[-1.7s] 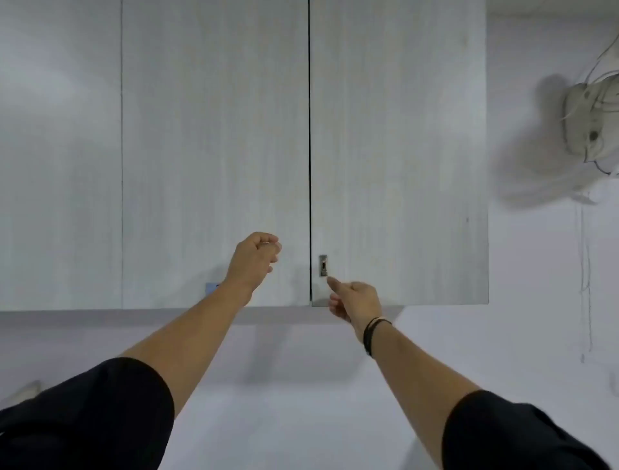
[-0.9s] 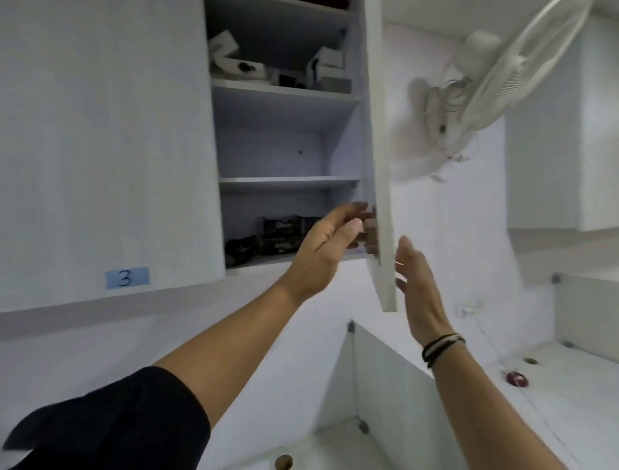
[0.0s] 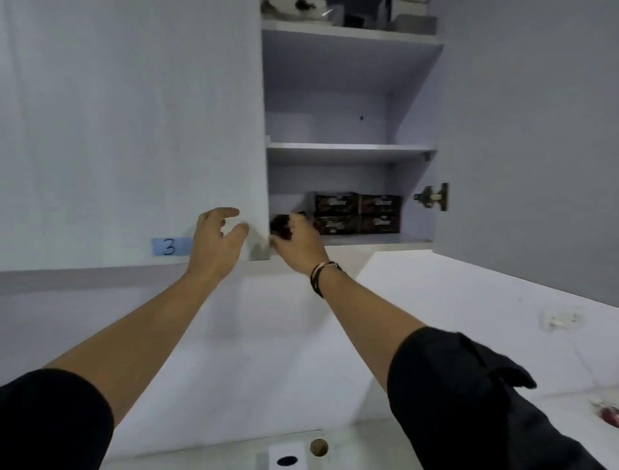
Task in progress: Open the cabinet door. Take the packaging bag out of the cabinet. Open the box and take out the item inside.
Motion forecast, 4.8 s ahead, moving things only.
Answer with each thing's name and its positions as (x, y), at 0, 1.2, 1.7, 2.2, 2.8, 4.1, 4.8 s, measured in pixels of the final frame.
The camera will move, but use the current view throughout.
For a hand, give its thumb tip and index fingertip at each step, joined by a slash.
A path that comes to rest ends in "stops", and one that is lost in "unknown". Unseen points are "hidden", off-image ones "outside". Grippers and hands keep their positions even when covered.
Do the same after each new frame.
cabinet door labeled 3: (135, 131) outside outside outside hidden hidden hidden
black and clear packaging bag: (281, 226) (281, 226) (255, 230) (240, 273) outside outside outside
white tissue box: (287, 457) (287, 457) (287, 457) (287, 457) (287, 457) outside outside
left hand: (243, 223)/(240, 211) outside (234, 234)/(231, 219) (212, 288)/(219, 264) outside outside outside
right hand: (269, 239)/(280, 228) (56, 270)/(44, 296) (252, 235)/(267, 208) (269, 286)/(242, 274) outside outside outside

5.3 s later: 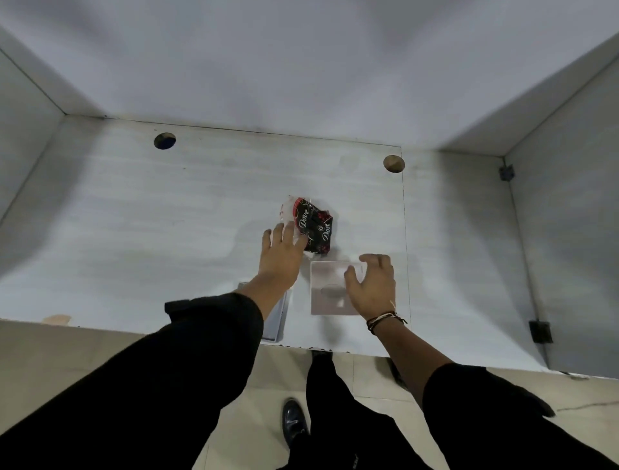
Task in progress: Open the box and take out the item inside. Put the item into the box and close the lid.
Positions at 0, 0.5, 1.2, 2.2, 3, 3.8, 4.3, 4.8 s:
black and clear packaging bag: (309, 224) (305, 256) (294, 319) (292, 320) (274, 250) (299, 236) (291, 238) (270, 244)
white tissue box: (336, 288) (350, 302) stops
gray square box lid: (274, 318) (274, 318) (274, 318) (274, 318) (274, 318) (274, 318) (274, 318) (252, 311)
stack of white tissues: hidden hidden hidden (310, 331) (339, 297) (331, 283) (332, 285) (340, 298)
left hand: (287, 264)/(298, 236) (287, 237)/(285, 240) (280, 298)/(277, 290) (265, 307)/(255, 301) (298, 286)/(275, 256) (313, 289)/(292, 250) (320, 290)/(289, 254) (286, 303)/(266, 265)
right hand: (349, 269)/(357, 263) (315, 255)/(332, 249) (331, 296)/(311, 300) (298, 313)/(304, 320) (351, 288)/(351, 277) (355, 295)/(351, 280) (348, 291)/(348, 277) (343, 289)/(347, 265)

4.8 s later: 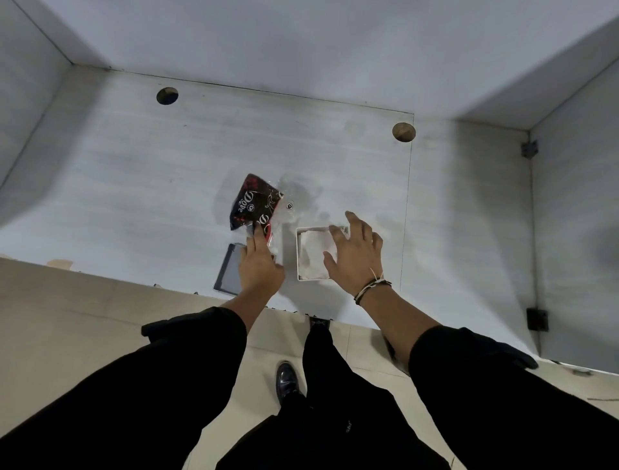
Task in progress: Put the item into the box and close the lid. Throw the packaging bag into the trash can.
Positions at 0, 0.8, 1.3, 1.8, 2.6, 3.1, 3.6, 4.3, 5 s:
black and clear packaging bag: (258, 205) (278, 184) (302, 154) (269, 183) (294, 213) (302, 213) (289, 212) (295, 150) (343, 115)
white tissue box: (318, 254) (318, 254) (318, 254) (318, 254) (318, 254) (335, 269) (336, 268) (342, 181) (372, 117)
gray square box lid: (233, 269) (295, 252) (273, 242) (324, 251) (329, 254) (335, 260) (335, 263) hidden hidden
left hand: (272, 266)/(255, 227) (308, 230)/(286, 201) (320, 231)/(295, 167) (299, 224)/(282, 193) (318, 253)/(296, 228) (326, 251)/(305, 228) (312, 249)/(310, 226) (341, 199)/(314, 170) (348, 170)/(348, 151)
right hand: (329, 257)/(337, 233) (304, 217)/(302, 213) (321, 235)/(322, 217) (333, 247)/(325, 245) (342, 232)/(347, 224) (347, 240)/(349, 233) (329, 236)/(346, 242) (352, 182)/(365, 194) (353, 134)/(357, 147)

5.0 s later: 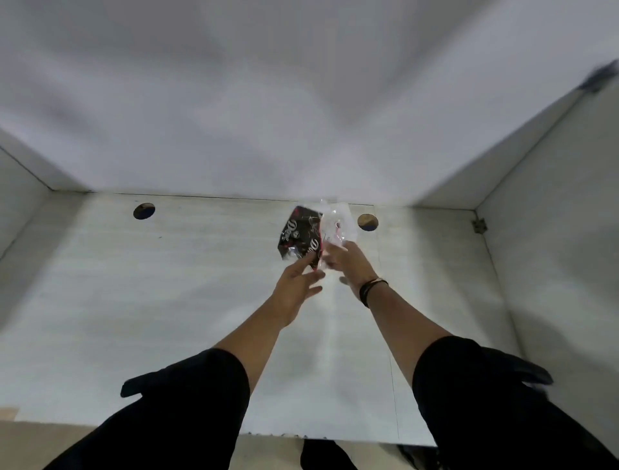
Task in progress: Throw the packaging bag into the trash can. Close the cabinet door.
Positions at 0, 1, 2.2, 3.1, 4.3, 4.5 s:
black and clear packaging bag: (309, 234) outside outside hidden hidden hidden
left hand: (321, 276)/(320, 256) outside outside unknown
right hand: (322, 243)/(328, 250) outside outside unknown

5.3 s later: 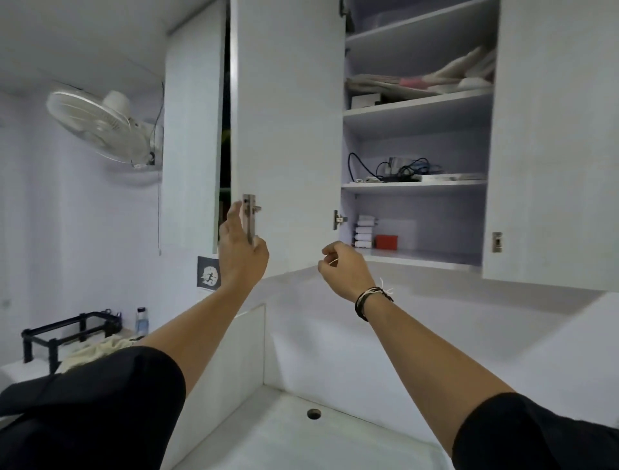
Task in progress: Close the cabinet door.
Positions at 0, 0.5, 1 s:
cabinet door labeled 3: (288, 136) (354, 158) (405, 167)
left hand: (254, 240)/(239, 203) (357, 253)/(369, 226) (445, 264)/(454, 237)
right hand: (323, 264)/(324, 255) (372, 248)/(399, 204) (468, 265)/(474, 234)

